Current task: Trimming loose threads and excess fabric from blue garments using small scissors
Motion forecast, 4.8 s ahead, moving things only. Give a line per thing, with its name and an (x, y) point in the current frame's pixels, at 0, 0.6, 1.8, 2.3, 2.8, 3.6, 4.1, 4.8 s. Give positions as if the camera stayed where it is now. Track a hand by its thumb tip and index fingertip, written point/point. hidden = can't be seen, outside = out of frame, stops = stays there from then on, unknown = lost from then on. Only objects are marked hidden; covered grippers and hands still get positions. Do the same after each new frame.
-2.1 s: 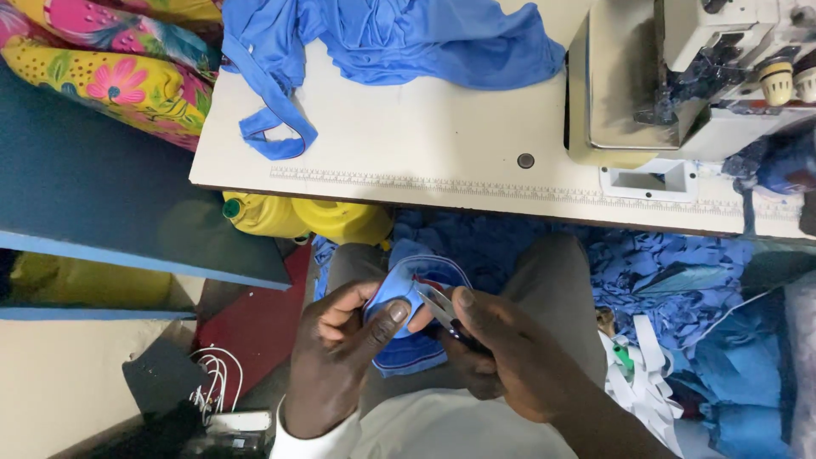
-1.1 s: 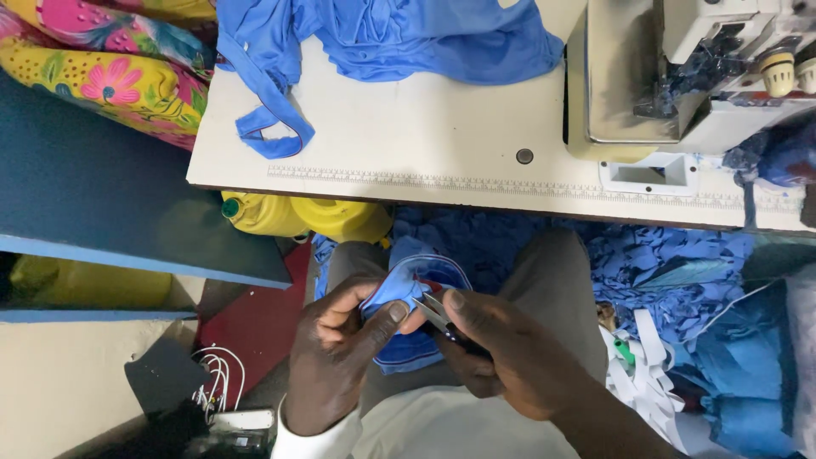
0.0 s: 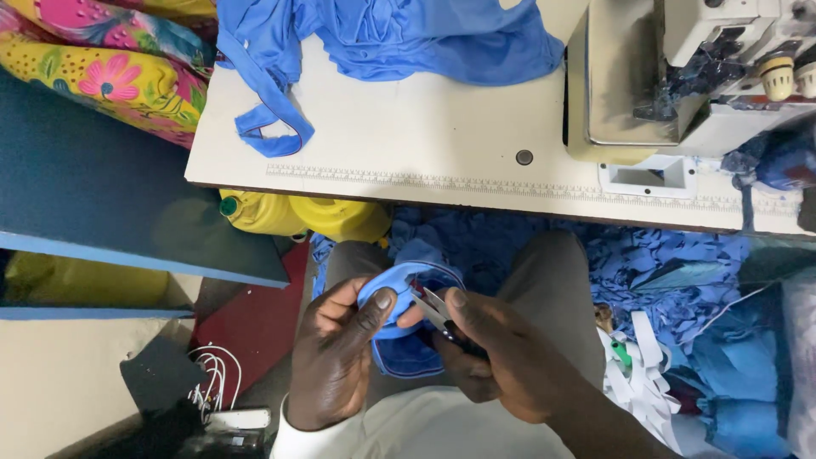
left hand: (386, 294)/(398, 288) (384, 297)/(396, 289) (381, 301)/(383, 292) (388, 309)/(386, 302) (390, 313)/(389, 301) (391, 311)/(387, 304) (396, 299)/(403, 300) (384, 297)/(390, 293)
right hand: (453, 295)/(450, 344) (453, 298)/(428, 342) (462, 298)/(411, 338) (453, 298)/(410, 341) (450, 298)/(411, 335) (449, 296)/(409, 332) (443, 303)/(406, 346) (457, 288)/(423, 332)

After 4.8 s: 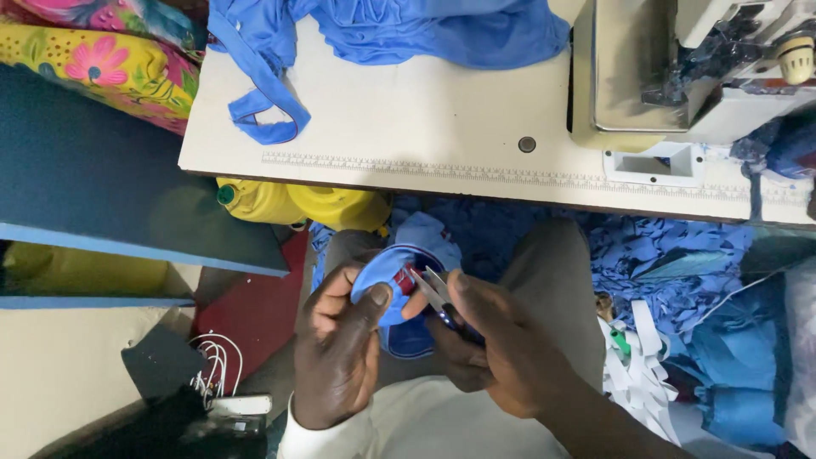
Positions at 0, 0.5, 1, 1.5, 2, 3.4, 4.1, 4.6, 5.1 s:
small thread snips with dark handle: (440, 301) (433, 315) (433, 313) (432, 312) (433, 309) (433, 318) (444, 303) (432, 316) (432, 317)
left hand: (380, 288)/(386, 284) (381, 290)/(378, 300) (384, 289)/(384, 296) (382, 285)/(378, 294) (386, 284)/(382, 293) (400, 296)/(397, 334) (395, 298)/(398, 281) (393, 301)/(403, 301) (393, 301)/(401, 311)
right hand: (455, 279)/(420, 324) (443, 291)/(424, 334) (446, 286)/(398, 322) (443, 284)/(400, 323) (444, 280)/(402, 319) (437, 291)/(395, 335) (459, 274)/(464, 330) (442, 288)/(437, 347) (439, 288)/(436, 344)

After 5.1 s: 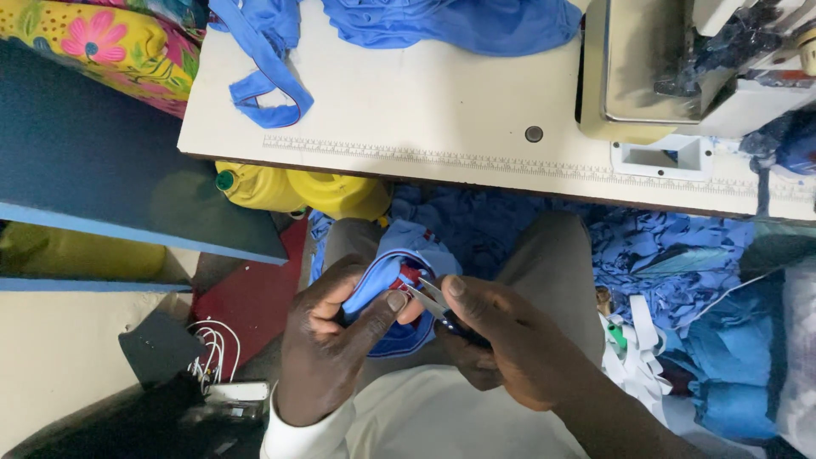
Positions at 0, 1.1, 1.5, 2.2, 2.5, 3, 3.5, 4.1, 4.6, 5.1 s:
small thread snips with dark handle: (441, 309) (445, 295) (435, 309) (436, 309) (431, 308) (434, 296) (433, 299) (436, 299) (433, 307) (459, 288)
left hand: (402, 292)/(409, 302) (384, 285)/(389, 282) (390, 291)/(401, 286) (396, 290)/(409, 291) (396, 291)/(403, 306) (390, 283)/(396, 290) (379, 279)/(397, 276) (393, 285)/(405, 293) (384, 286)/(396, 296) (397, 284)/(401, 289)
right hand: (449, 280)/(444, 336) (463, 267)/(413, 316) (448, 281)/(414, 333) (445, 277)/(463, 343) (441, 285)/(402, 329) (448, 265)/(414, 326) (449, 270)/(399, 317) (447, 266)/(412, 326) (444, 277)/(398, 322) (463, 269)/(445, 297)

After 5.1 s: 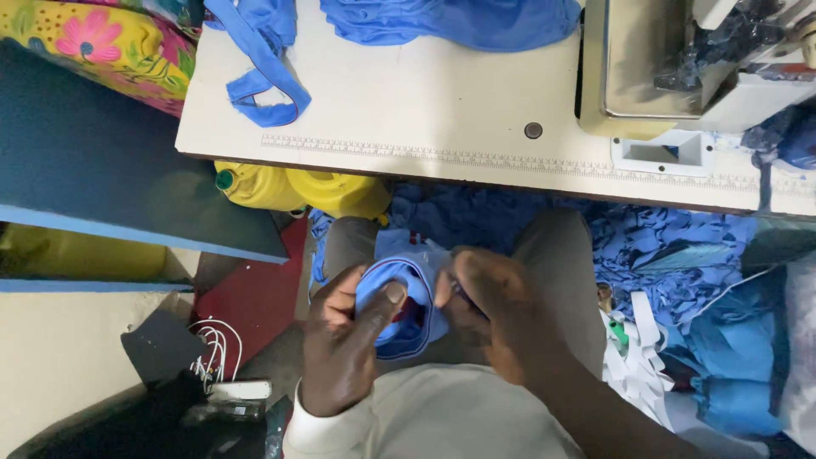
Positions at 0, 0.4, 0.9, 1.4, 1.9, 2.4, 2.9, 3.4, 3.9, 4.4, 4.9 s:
blue garment with striped trim and red label: (404, 292) (393, 284) (421, 298) (399, 271) (399, 268) (400, 268) (417, 288) (416, 293) (393, 276) stops
small thread snips with dark handle: (459, 288) (436, 283) (464, 221) (433, 285) (429, 281) (429, 282) (506, 235) (463, 230) (431, 294) stops
left hand: (397, 285)/(401, 289) (397, 289)/(391, 297) (402, 297)/(394, 298) (376, 262)/(384, 289) (380, 269)/(398, 273) (384, 268)/(402, 274) (396, 280)/(408, 284) (398, 282)/(414, 273) (376, 263)/(375, 292) (381, 271)/(390, 288) (382, 270)/(394, 285)
right hand: (463, 270)/(445, 297) (404, 301)/(398, 265) (448, 237)/(452, 256) (434, 293)/(405, 303) (424, 292)/(397, 299) (423, 292)/(405, 309) (467, 246)/(467, 255) (439, 243)/(449, 267) (427, 303)/(398, 309) stops

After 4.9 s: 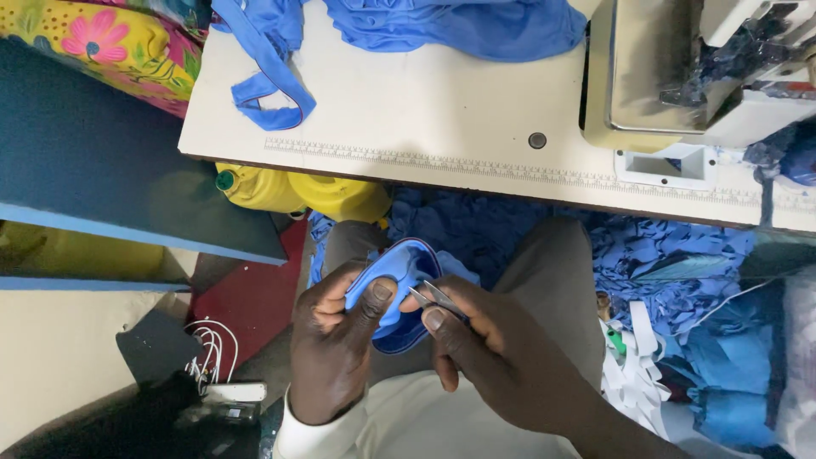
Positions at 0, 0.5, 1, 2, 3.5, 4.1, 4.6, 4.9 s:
small thread snips with dark handle: (437, 300) (438, 302) (447, 263) (436, 301) stops
left hand: (388, 280)/(399, 295) (387, 282)/(393, 302) (410, 295)/(407, 288) (402, 302)/(387, 314) (382, 272)/(391, 301) stops
right hand: (432, 314)/(400, 315) (431, 310)/(405, 320) (459, 278)/(428, 306) (427, 315)/(419, 343) (436, 317)/(412, 319) (428, 317)/(401, 321) (427, 314)/(411, 332) (428, 315)/(408, 332)

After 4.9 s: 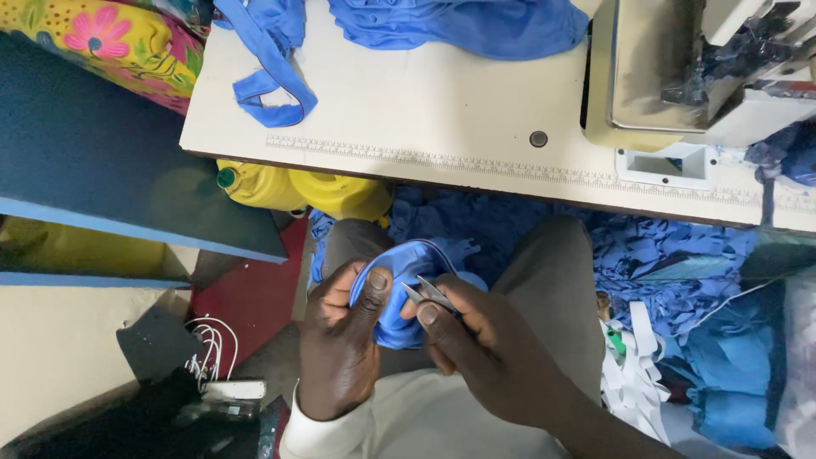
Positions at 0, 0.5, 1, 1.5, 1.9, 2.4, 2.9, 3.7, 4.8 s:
small thread snips with dark handle: (431, 296) (510, 231) (436, 287) (433, 289) (433, 291) (443, 280) (470, 254) (444, 279) (453, 263)
left hand: (382, 272)/(393, 293) (375, 266)/(396, 263) (362, 260)/(393, 262) (361, 261)/(386, 276) (362, 262)/(384, 285) (377, 263)/(402, 276) (363, 262)/(401, 274) (381, 265)/(390, 275) (410, 284)/(411, 287)
right hand: (426, 309)/(406, 327) (497, 254)/(471, 267) (431, 300)/(403, 304) (427, 302)/(400, 307) (427, 303)/(401, 311) (440, 290)/(424, 312) (447, 262)/(469, 287) (442, 293)/(414, 291) (452, 276)/(436, 305)

